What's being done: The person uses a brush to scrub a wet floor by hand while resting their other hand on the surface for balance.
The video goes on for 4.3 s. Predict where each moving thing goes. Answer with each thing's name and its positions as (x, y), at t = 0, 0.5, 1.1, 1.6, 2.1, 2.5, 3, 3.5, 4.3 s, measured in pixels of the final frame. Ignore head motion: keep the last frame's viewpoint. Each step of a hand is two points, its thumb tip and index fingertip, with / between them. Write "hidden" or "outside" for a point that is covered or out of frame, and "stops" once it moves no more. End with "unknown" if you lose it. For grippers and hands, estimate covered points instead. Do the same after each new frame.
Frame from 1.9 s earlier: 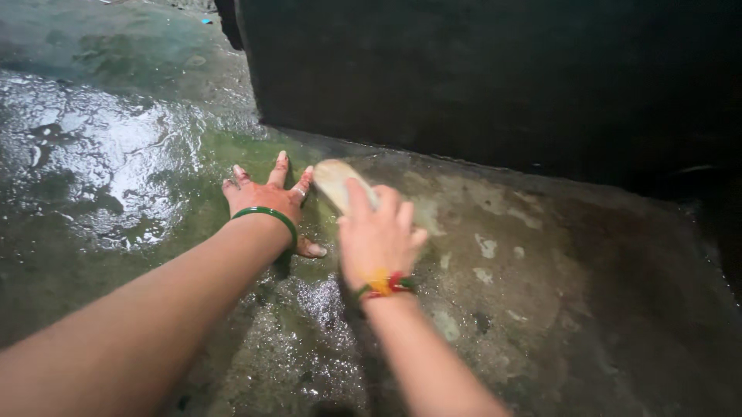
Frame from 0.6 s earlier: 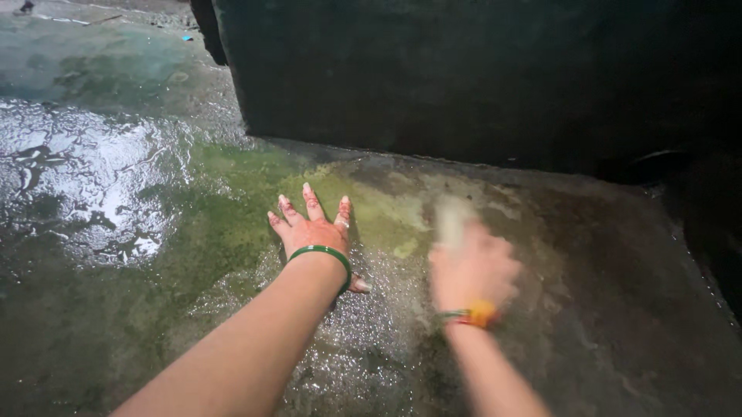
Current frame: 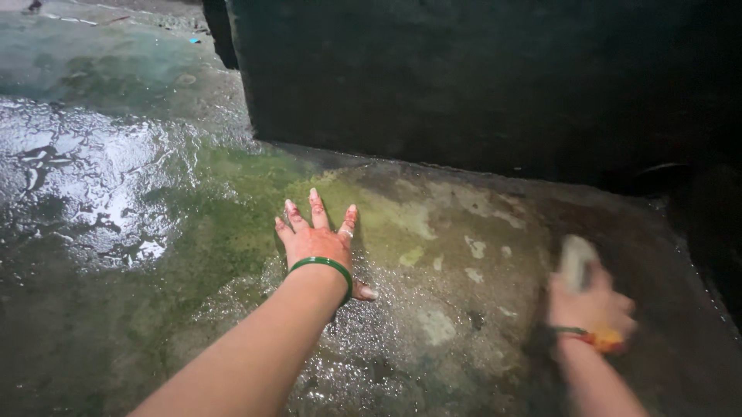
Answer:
pale oval scrub brush: (579, 275) (460, 239) (333, 250) (367, 226) (386, 265) (374, 243) (378, 196) (381, 219) (366, 181)
left hand: (371, 304)/(352, 204) (367, 307)/(350, 206) (352, 227)/(326, 195) (358, 244)/(390, 222) (381, 302)/(401, 266) (378, 273)/(393, 245) (382, 223)/(399, 195) (376, 240)/(405, 219) (366, 208)/(385, 175)
right hand: (552, 277)/(594, 261) (448, 262)/(473, 230) (366, 246)/(391, 202) (392, 310)/(436, 221) stops

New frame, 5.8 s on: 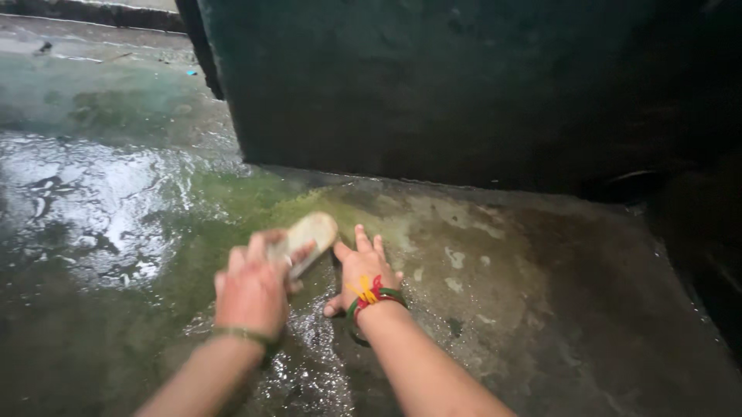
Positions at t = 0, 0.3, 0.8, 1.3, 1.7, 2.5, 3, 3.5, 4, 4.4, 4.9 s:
pale oval scrub brush: (290, 250) (291, 233) (290, 268) (288, 269) (306, 263) (317, 274) (326, 260) (331, 269) (335, 271) (337, 264) (337, 265)
left hand: (292, 285)/(311, 251) (292, 262)/(306, 235) (291, 303)/(310, 268) (295, 301)/(315, 260) (301, 285)/(319, 244) (312, 308)/(312, 250) (322, 296)/(321, 233) (334, 301)/(329, 238) (339, 306)/(331, 242) (344, 309)/(329, 240) (338, 299)/(332, 238)
right hand: (329, 321)/(331, 238) (330, 326)/(328, 236) (332, 328)/(334, 239) (330, 326)/(334, 249) (322, 301)/(336, 213) (311, 303)/(325, 247) (316, 280)/(332, 229) (325, 291)/(338, 239) (331, 296)/(340, 244) (331, 289)/(341, 236) (337, 293)/(344, 236)

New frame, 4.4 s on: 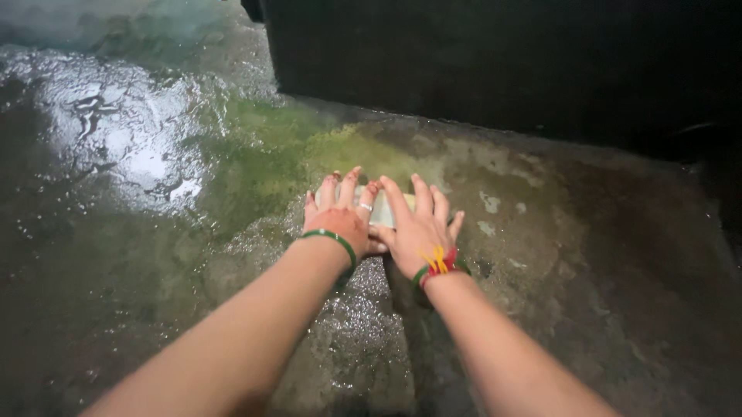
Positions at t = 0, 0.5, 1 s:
pale oval scrub brush: (379, 208) (379, 209) (392, 192)
left hand: (382, 254)/(373, 184) (378, 243)/(376, 183) (371, 189)/(383, 162)
right hand: (371, 232)/(386, 180) (377, 236)/(389, 180) (395, 223)/(409, 166)

